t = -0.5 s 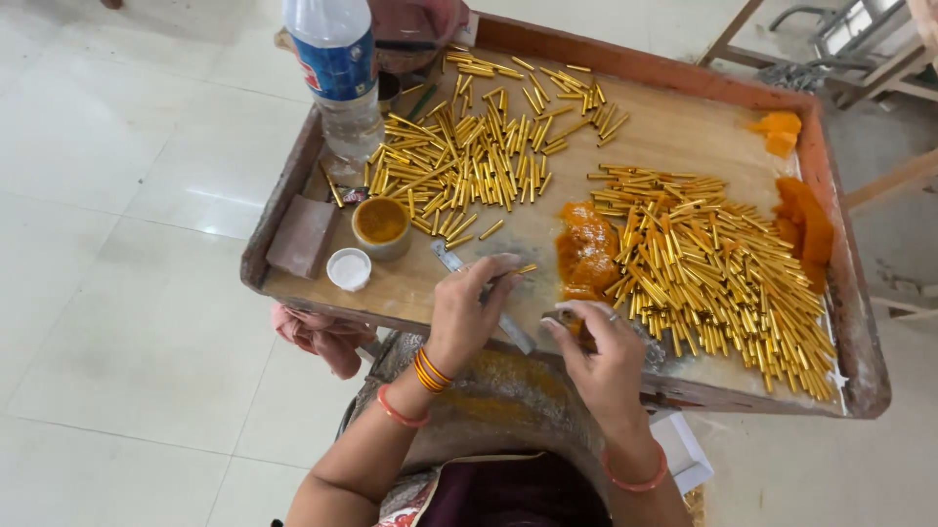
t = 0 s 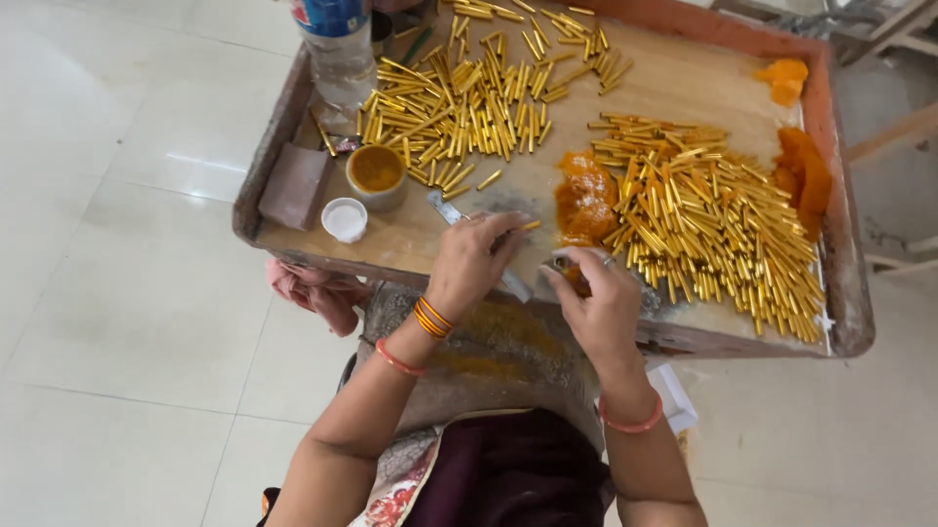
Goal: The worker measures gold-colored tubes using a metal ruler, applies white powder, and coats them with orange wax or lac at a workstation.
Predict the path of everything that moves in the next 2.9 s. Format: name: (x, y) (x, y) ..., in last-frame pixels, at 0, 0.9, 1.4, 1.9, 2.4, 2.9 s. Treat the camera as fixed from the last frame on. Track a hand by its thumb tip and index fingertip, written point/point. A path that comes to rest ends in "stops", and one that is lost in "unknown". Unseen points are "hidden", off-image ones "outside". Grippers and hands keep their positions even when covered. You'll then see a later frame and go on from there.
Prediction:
gold tube with orange coating: hidden hidden hidden (577, 344) (588, 342) (530, 344)
left hand: (521, 238)/(520, 225) (508, 277)/(511, 271) (535, 345)/(566, 362) (553, 344)/(560, 320) (562, 353)/(554, 340) (533, 354)/(536, 347)
right hand: (546, 272)/(563, 254) (537, 281)/(558, 262) (551, 273)/(564, 254) (595, 343)/(593, 333) (608, 344)/(609, 336) (539, 367)/(548, 353)

